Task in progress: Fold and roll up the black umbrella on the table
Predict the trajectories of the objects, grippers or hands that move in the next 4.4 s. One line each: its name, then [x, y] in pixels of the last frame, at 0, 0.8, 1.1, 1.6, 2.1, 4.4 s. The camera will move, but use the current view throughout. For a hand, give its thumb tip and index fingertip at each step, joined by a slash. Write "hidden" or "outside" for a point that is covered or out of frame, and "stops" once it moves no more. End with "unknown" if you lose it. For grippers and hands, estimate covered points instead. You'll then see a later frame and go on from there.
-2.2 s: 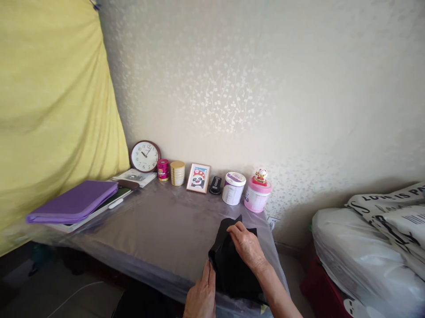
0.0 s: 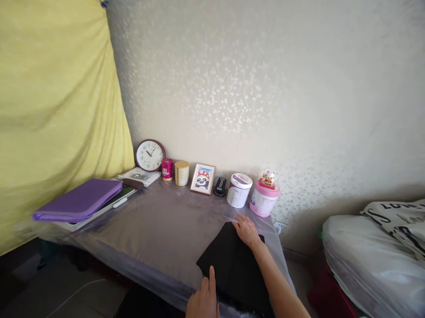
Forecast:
left hand: [209, 305]/[213, 267] [211, 308]/[214, 268] [210, 310]/[214, 269] [213, 300]/[211, 273] [214, 304]/[223, 263] [210, 306]/[218, 265]
right hand: [235, 222]/[234, 220] [243, 241]/[240, 238] [225, 234]/[224, 231] [219, 237]/[220, 233] [217, 246]/[212, 245] unknown

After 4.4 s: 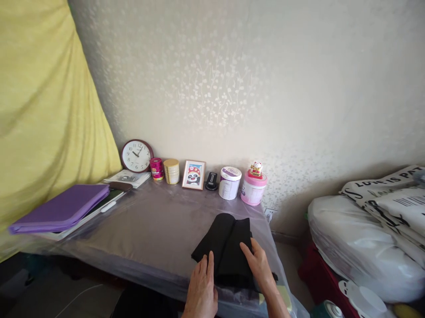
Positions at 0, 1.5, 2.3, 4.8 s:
left hand: [205, 291]/[211, 254] [215, 284]/[215, 255] [205, 283]/[211, 250] [208, 287]/[207, 250]

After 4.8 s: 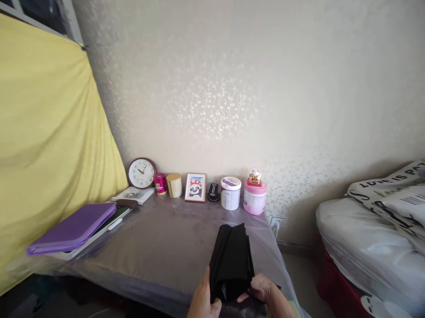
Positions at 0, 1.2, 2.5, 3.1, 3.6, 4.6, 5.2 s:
left hand: [211, 304]/[210, 264] [216, 304]/[212, 268] [213, 308]/[222, 265] [212, 307]/[225, 267] [215, 306]/[219, 265] [215, 303]/[217, 265] [216, 306]/[216, 272]
right hand: [233, 287]/[228, 280] [226, 235]/[225, 234] [212, 247]/[207, 248] [218, 238]/[215, 238] [229, 223]/[227, 228] unknown

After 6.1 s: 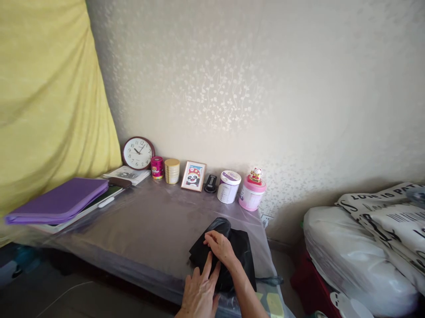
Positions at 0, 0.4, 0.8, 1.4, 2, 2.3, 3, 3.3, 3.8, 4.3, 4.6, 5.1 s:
left hand: [209, 296]/[219, 262] [205, 291]/[216, 256] [204, 288]/[216, 254] [205, 289]/[213, 253] [205, 288]/[213, 253] [205, 289]/[213, 253] [205, 290]/[207, 257] [207, 286]/[206, 258] [207, 290]/[215, 260] [203, 288]/[210, 254] stops
right hand: [207, 235]/[203, 238] [211, 245]/[203, 245] [214, 231]/[209, 229] [236, 220]/[234, 218] [247, 239]/[246, 249] [243, 239]/[242, 247] [220, 222]/[219, 224] [215, 225]/[216, 222] [208, 232]/[203, 231] [207, 243]/[201, 243] [210, 241]/[204, 240] [215, 220]/[210, 221]

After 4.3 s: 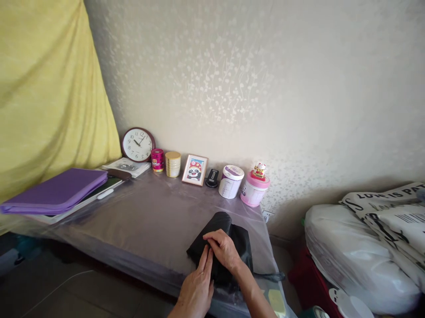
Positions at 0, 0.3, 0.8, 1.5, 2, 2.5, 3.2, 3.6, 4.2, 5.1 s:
left hand: [205, 283]/[212, 249] [206, 282]/[212, 250] [207, 281]/[212, 249] [208, 277]/[210, 247] [207, 279]/[209, 248] [206, 279]/[208, 257] [209, 288]/[219, 255] [202, 281]/[212, 249] [202, 278]/[208, 247] [202, 277]/[206, 247]
right hand: [210, 238]/[203, 238] [212, 236]/[206, 235] [217, 215]/[212, 216] [248, 237]/[245, 246] [236, 224]/[237, 234] unknown

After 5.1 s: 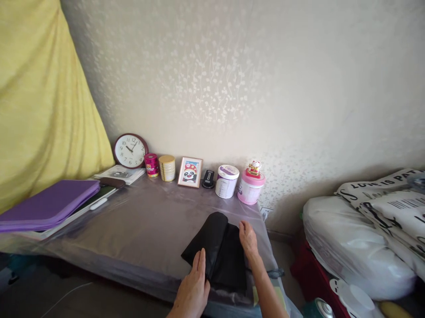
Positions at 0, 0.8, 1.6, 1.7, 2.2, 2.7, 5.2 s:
black folding umbrella: [217, 251] [217, 250] [214, 248] [213, 248] [212, 249] [212, 250] [229, 252]
left hand: [200, 281]/[203, 250] [200, 278]/[202, 249] [200, 283]/[204, 253] [200, 283]/[203, 255] [201, 281]/[202, 254] [200, 285]/[205, 259] [207, 278]/[202, 242]
right hand: [240, 224]/[237, 222] [242, 234]/[239, 243] [220, 217]/[221, 216] [218, 217]/[219, 216] [211, 222]/[211, 218] [205, 231]/[200, 226] unknown

